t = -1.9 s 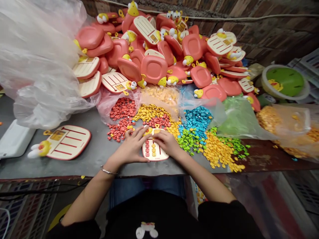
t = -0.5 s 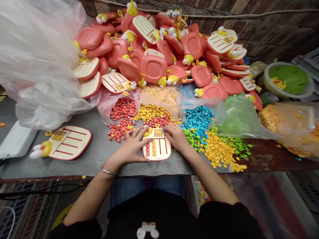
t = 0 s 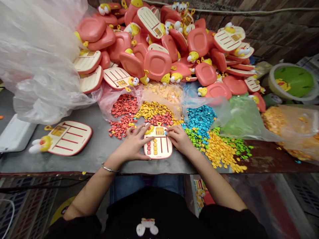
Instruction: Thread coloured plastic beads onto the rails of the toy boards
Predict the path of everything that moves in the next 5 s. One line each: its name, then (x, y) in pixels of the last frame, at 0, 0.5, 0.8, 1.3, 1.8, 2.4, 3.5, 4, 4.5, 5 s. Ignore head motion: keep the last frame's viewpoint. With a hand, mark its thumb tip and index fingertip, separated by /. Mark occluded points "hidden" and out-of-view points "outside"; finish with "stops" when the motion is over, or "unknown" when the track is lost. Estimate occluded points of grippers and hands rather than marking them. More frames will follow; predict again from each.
blue plastic bead: (166, 131) (162, 150) stops
blue plastic bead: hidden hidden hidden hidden (166, 129) (164, 136) (162, 147) stops
blue plastic bead: hidden hidden hidden hidden hidden hidden hidden (160, 136) (162, 143) (162, 143)
right hand: (168, 135)/(165, 137) (162, 146)/(159, 144) (169, 128)/(167, 127) (168, 126)/(166, 127) (167, 130)/(164, 132) (164, 137)/(161, 139) (166, 130)/(165, 132) (162, 138)/(161, 136) (175, 142)/(172, 142) (170, 130)/(168, 131)

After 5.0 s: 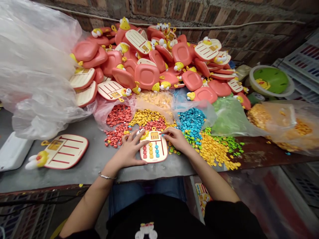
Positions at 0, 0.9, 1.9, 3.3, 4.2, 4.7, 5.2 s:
blue plastic bead: (162, 135) (156, 144) stops
green plastic bead: hidden hidden (160, 134) (163, 153) stops
green plastic bead: hidden hidden hidden (163, 133) (162, 149) stops
green plastic bead: hidden hidden hidden hidden hidden (160, 134) (162, 146)
right hand: (163, 135)/(162, 135) (165, 146)/(165, 148) (163, 139)/(157, 132) (164, 135)/(162, 135) (175, 143)/(174, 145) (159, 133)/(158, 136) (178, 155)/(176, 154)

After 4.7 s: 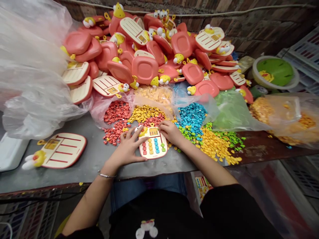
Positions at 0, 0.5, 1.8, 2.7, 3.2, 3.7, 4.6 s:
green plastic bead: (159, 130) (162, 142) stops
right hand: (159, 129)/(158, 132) (178, 151)/(176, 150) (177, 148)/(174, 150) (175, 150)/(172, 152) (175, 148)/(172, 150) (158, 129)/(159, 132) (160, 129)/(156, 128)

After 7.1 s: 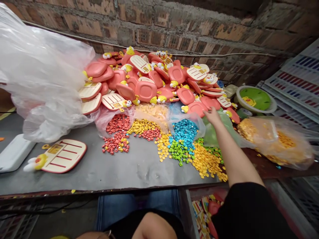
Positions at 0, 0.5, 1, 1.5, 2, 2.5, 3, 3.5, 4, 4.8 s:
cream and red rabbit toy board: (197, 110) (218, 102) (149, 166) (148, 163) (148, 158) stops
right hand: (203, 111)/(208, 108) (218, 104)/(229, 102) (156, 178)/(146, 180) (156, 139)/(154, 140) (156, 141)/(155, 143) (155, 147)/(155, 147) (155, 150)/(153, 153) (154, 150)/(152, 151) (147, 154)/(155, 151) (153, 151)/(153, 144)

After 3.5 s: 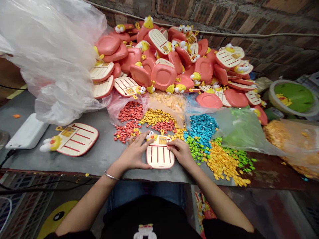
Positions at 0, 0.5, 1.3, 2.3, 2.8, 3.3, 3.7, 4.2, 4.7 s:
right hand: (168, 145)/(166, 146) (160, 148)/(168, 146) (166, 145)/(167, 138) (166, 142)/(167, 141) (168, 140)/(168, 141) (177, 130)/(174, 128) (175, 127)/(174, 128) (170, 140)/(166, 138) (169, 144)/(168, 146)

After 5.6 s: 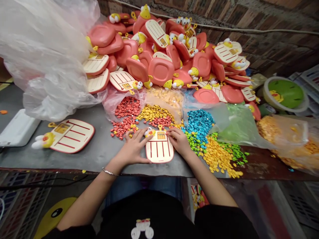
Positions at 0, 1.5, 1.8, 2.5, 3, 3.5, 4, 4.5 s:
red plastic bead: (167, 133) (153, 142) (148, 142) (150, 154) (149, 158) stops
red plastic bead: hidden hidden hidden hidden hidden hidden (165, 141) (147, 139)
right hand: (168, 135)/(165, 137) (153, 140)/(157, 142) (147, 142)/(153, 143) (151, 152)/(147, 153) (165, 142)/(162, 137) (172, 128)/(169, 128) (166, 141)/(163, 142) (148, 148)/(143, 139)

